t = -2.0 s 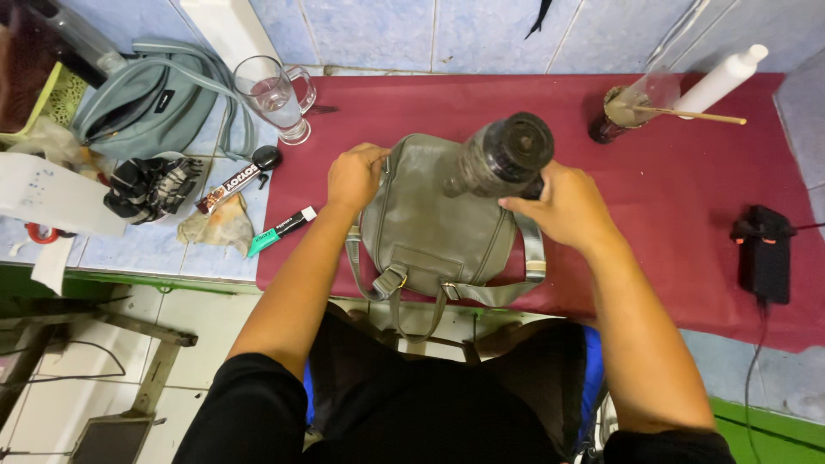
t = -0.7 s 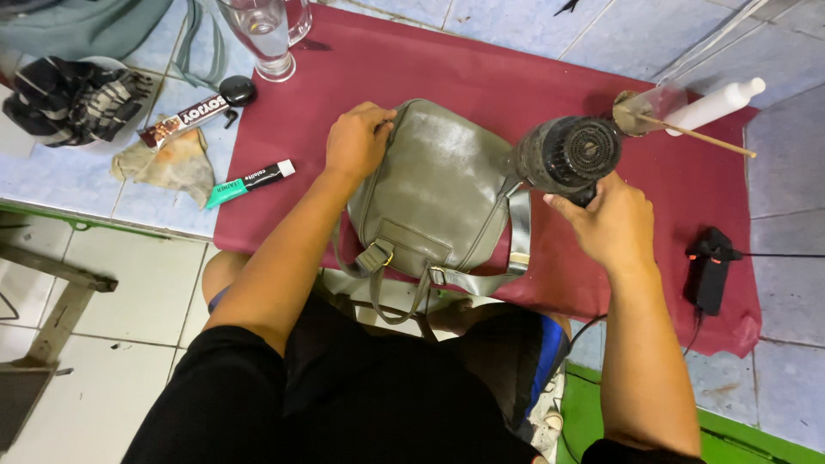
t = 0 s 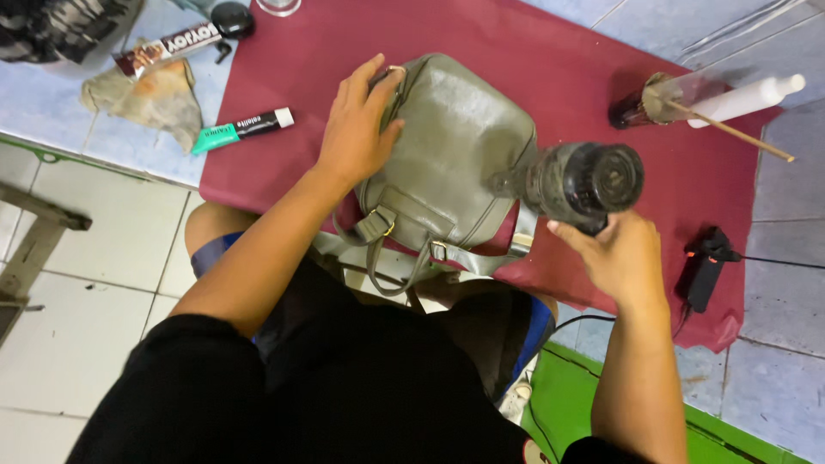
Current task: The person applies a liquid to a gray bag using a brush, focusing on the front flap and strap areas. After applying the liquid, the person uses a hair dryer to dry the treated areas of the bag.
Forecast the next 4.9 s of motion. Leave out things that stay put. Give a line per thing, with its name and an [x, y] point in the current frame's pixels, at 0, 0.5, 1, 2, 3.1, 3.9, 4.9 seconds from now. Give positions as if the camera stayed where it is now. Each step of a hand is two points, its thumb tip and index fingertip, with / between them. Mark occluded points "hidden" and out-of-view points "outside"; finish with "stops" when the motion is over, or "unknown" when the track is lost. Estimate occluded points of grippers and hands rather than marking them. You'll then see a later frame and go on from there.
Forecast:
dark gray hair dryer: [576, 184] [570, 239] [573, 248] [553, 250] [562, 235] [556, 242] [563, 241]
left hand: [397, 123]/[399, 73] [399, 238]/[387, 163] [398, 238]/[383, 161] stops
right hand: [553, 224]/[572, 221] [544, 271]/[569, 254] [540, 280]/[565, 256] [515, 282]/[541, 255] [529, 266]/[556, 245] [514, 270]/[540, 251] [523, 272]/[548, 252]

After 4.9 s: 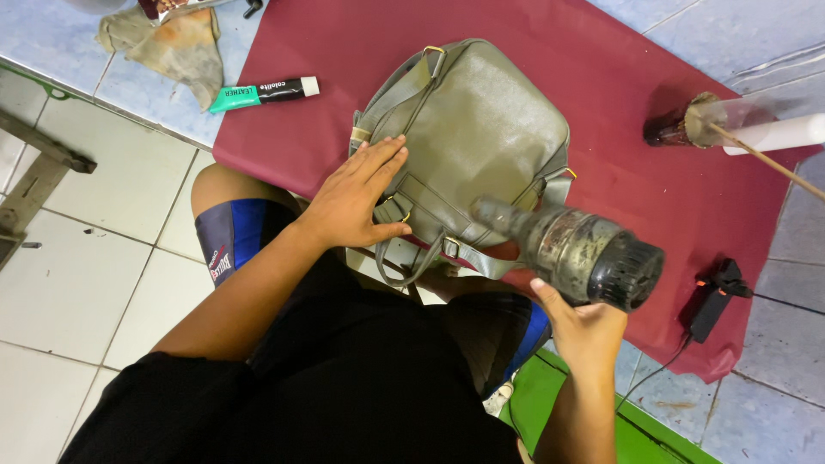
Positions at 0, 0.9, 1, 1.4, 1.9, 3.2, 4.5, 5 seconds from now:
dark gray hair dryer: [585, 256] [543, 242] [546, 227] [510, 203] [503, 165] [501, 157] [496, 144] [495, 127]
left hand: [413, 234]/[408, 152] [411, 228]/[401, 153] [404, 229]/[392, 152] [377, 220]/[371, 145] [379, 222]/[371, 145] [379, 225]/[359, 132] stops
right hand: [539, 283]/[567, 265] [509, 271]/[537, 267] [518, 264]/[550, 260] [488, 251]/[519, 237] [489, 215]/[522, 208] [483, 209]/[514, 182] [475, 196]/[504, 170] [483, 177]/[504, 162]

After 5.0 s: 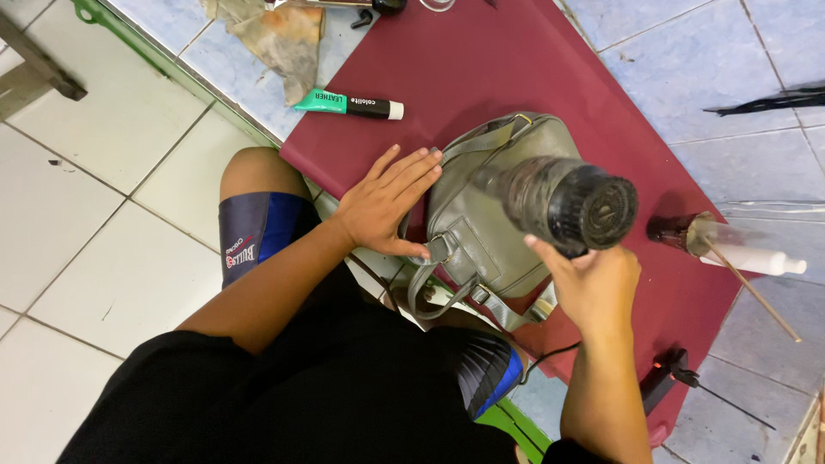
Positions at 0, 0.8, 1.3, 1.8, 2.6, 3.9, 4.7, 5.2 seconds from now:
dark gray hair dryer: [565, 204] [578, 203] [650, 172] [685, 233] [608, 321] [546, 240] [550, 259] [572, 302]
right hand: [541, 244]/[562, 236] [547, 245]/[579, 227] [602, 202]/[642, 202] [637, 259]/[677, 270] [574, 348]/[600, 377] [526, 283]/[553, 277] [531, 301]/[556, 297] [545, 335]/[570, 329]

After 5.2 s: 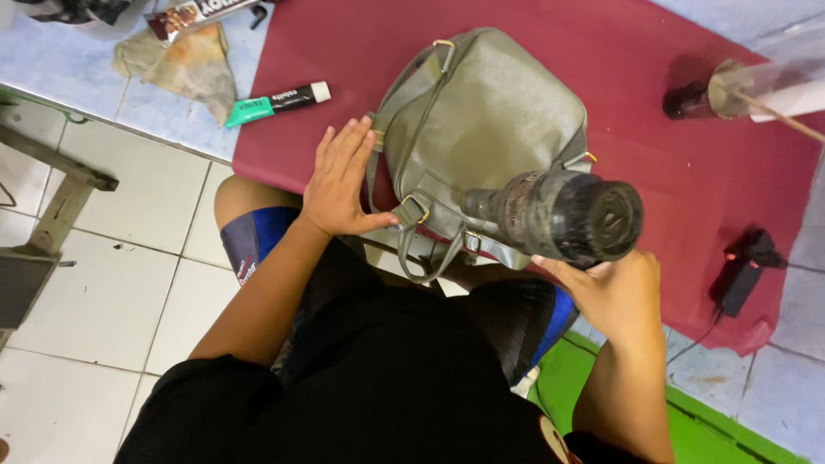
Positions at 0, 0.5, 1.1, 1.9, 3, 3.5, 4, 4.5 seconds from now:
dark gray hair dryer: [563, 217] [631, 209] [591, 214] [584, 30] [671, 132] [628, 188] [572, 212] [534, 170]
right hand: [544, 260]/[572, 245] [599, 250]/[632, 244] [570, 259]/[598, 241] [551, 92]/[599, 87] [630, 181]/[678, 188] [598, 235]/[632, 228] [558, 265]/[577, 244] [520, 225]/[539, 203]

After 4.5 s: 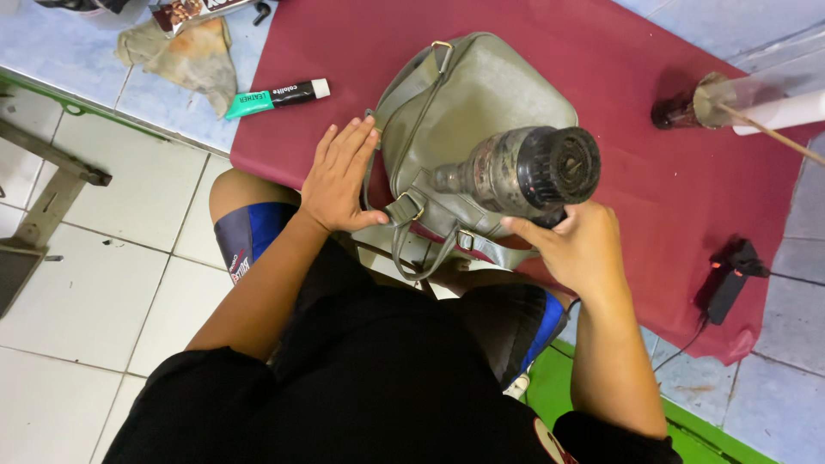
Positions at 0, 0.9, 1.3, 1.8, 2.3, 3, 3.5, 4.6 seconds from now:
dark gray hair dryer: [526, 171] [559, 37] [566, 39] [612, 46] [634, 130] [613, 89] [548, 120] [713, 273]
right hand: [511, 225]/[530, 204] [526, 102]/[564, 98] [531, 105]/[563, 94] [574, 105]/[612, 97] [596, 180]/[642, 175] [572, 144]/[613, 149] [522, 176]/[559, 177] [657, 273]/[658, 288]

